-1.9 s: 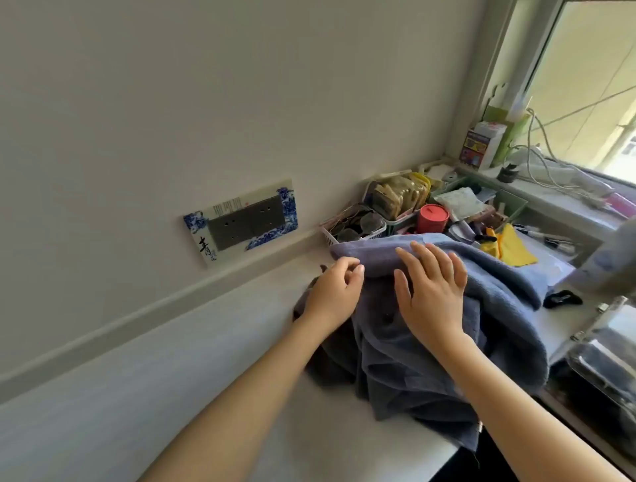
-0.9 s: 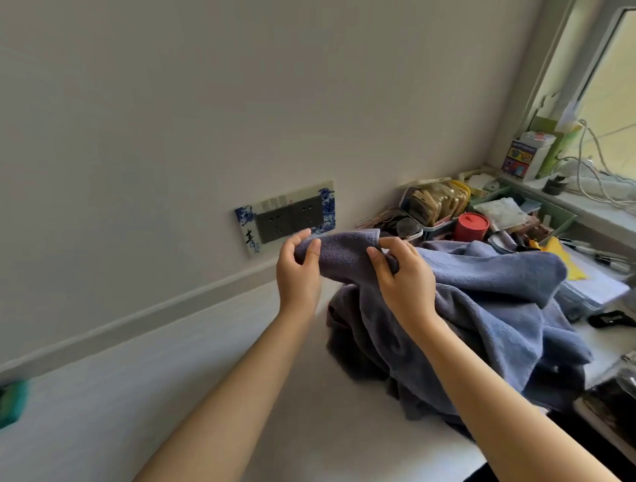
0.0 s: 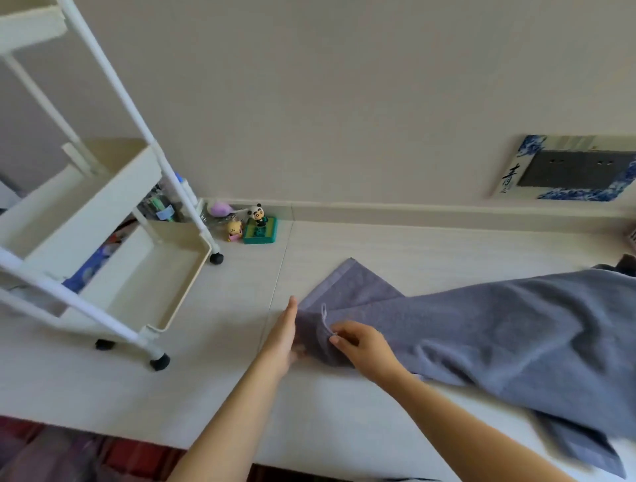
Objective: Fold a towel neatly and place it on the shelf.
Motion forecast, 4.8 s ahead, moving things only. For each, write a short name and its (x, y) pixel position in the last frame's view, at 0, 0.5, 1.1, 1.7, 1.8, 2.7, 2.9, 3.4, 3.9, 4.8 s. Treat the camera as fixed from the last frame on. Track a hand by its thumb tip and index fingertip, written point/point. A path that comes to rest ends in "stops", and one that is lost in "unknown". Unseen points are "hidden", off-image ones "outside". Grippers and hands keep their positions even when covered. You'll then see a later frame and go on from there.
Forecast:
gray-purple towel: (497, 338) (455, 340) (450, 333) (468, 336) (469, 335) (431, 298) (434, 310) (431, 305) (445, 316) (439, 334)
left hand: (295, 297)/(309, 313) (277, 345)/(277, 336) (317, 300)/(313, 285) (369, 282)/(365, 279) (365, 279)/(360, 277) (329, 257)/(319, 240) (336, 301)/(331, 284) (347, 317)/(343, 319) (362, 364)/(359, 359) (350, 364)/(332, 368)
right hand: (333, 336)/(327, 341) (347, 335)/(345, 318) (379, 308)/(384, 294) (387, 295)/(395, 297) (385, 296)/(390, 300) (381, 268)/(386, 256) (365, 308)/(371, 295) (385, 331)/(387, 335) (391, 369)/(393, 360) (447, 392)/(460, 396)

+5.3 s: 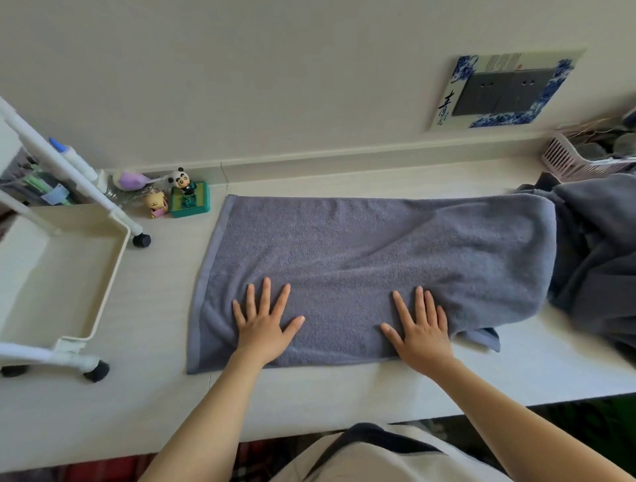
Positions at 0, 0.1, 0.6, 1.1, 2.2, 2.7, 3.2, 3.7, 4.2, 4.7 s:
gray-purple towel: (383, 273) (367, 275) (335, 293) (351, 290) (337, 284) (381, 266) (447, 247) outside outside outside
left hand: (302, 317)/(285, 282) (292, 321)/(272, 287) (290, 332)/(269, 297) (341, 298)/(324, 266) (376, 234)/(366, 224) (445, 179)/(446, 179) (535, 129)/(528, 137) outside outside (611, 9)/(631, 36)
right hand: (388, 323)/(401, 287) (376, 320)/(385, 282) (374, 339)/(387, 299) (438, 277)/(464, 261) (435, 234)/(461, 227) (473, 197)/(467, 204) (564, 203)/(563, 198) outside outside outside

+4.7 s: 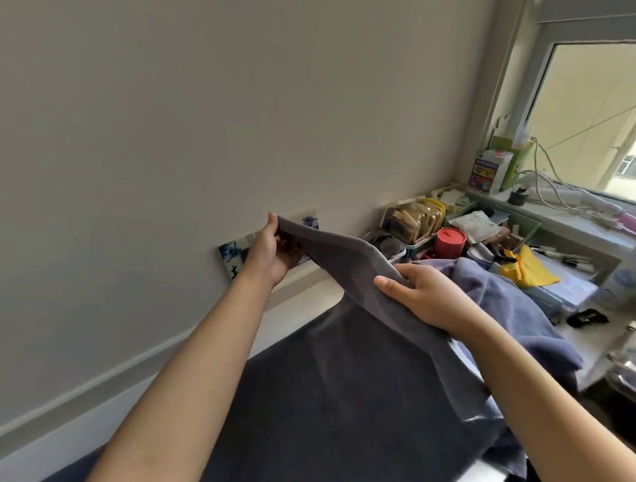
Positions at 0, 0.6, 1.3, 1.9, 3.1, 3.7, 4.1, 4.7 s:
gray-purple towel: (348, 393) outside outside outside outside outside outside outside
left hand: (274, 213)/(296, 225) outside/(15, 428) outside outside outside outside outside outside
right hand: (375, 277)/(377, 289) outside outside outside outside outside outside outside

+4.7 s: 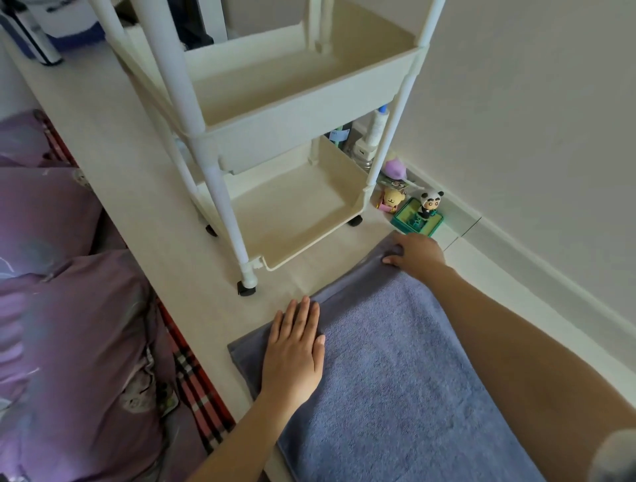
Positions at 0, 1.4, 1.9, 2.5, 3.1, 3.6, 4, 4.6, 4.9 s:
gray-purple towel: (393, 378) (408, 408) (525, 469) outside outside outside hidden outside outside
left hand: (318, 335)/(312, 309) (309, 315)/(296, 324) (444, 341)/(410, 342) outside unknown
right hand: (382, 256)/(394, 247) (428, 275)/(432, 282) outside unknown

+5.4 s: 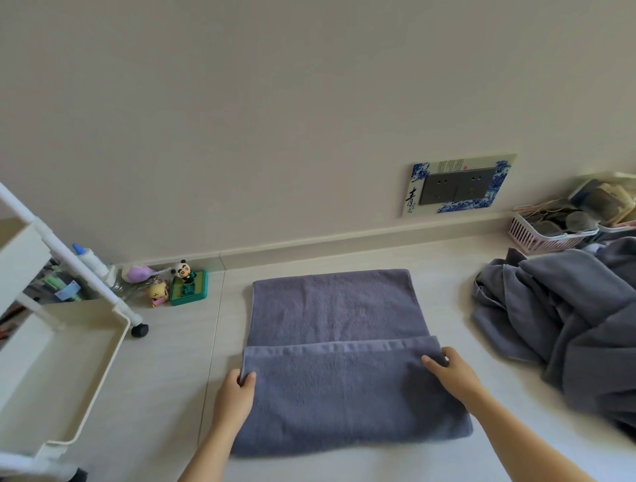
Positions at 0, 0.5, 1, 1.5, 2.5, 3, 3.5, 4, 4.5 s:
gray-purple towel: (343, 363) (340, 361) (341, 362) (338, 369) (340, 368) (338, 366) (340, 390) (338, 379) (337, 370)
left hand: (250, 372)/(249, 384) (244, 375)/(245, 382) (243, 391)/(240, 411) (250, 427)/(242, 426) (307, 427)/(306, 400) (319, 440)/(324, 423) (319, 432)/(289, 432) (316, 314)/(302, 335) (314, 326)/(307, 323)
right hand: (424, 360)/(433, 360) (423, 356)/(430, 348) (432, 394)/(444, 396) (438, 387)/(446, 396) (399, 405)/(396, 393) (371, 432)/(371, 428) (372, 425)/(400, 439) (347, 315)/(368, 335) (355, 322)/(363, 319)

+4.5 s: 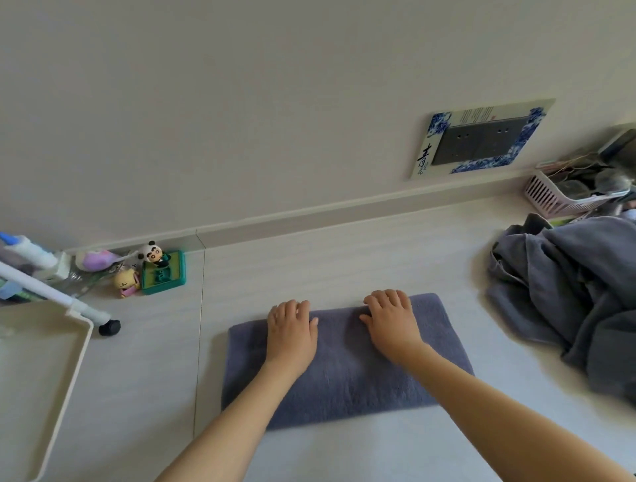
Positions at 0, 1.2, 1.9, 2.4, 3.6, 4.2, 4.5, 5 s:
gray-purple towel: (343, 363) (342, 367) (338, 333) (339, 340) (384, 331) (413, 317) (425, 323) (419, 324)
left hand: (315, 317)/(307, 311) (305, 321)/(289, 323) (312, 392)/(298, 372) (307, 347)/(296, 326) (357, 276)/(327, 238) (456, 284)/(428, 247) (449, 284)/(429, 268) (417, 318)/(400, 294)
right hand: (362, 309)/(369, 303) (364, 310)/(379, 309) (384, 386)/(392, 361) (337, 336)/(340, 323) (399, 300)/(378, 298) (488, 301)/(447, 311) (466, 300)/(458, 317) (466, 320)/(462, 283)

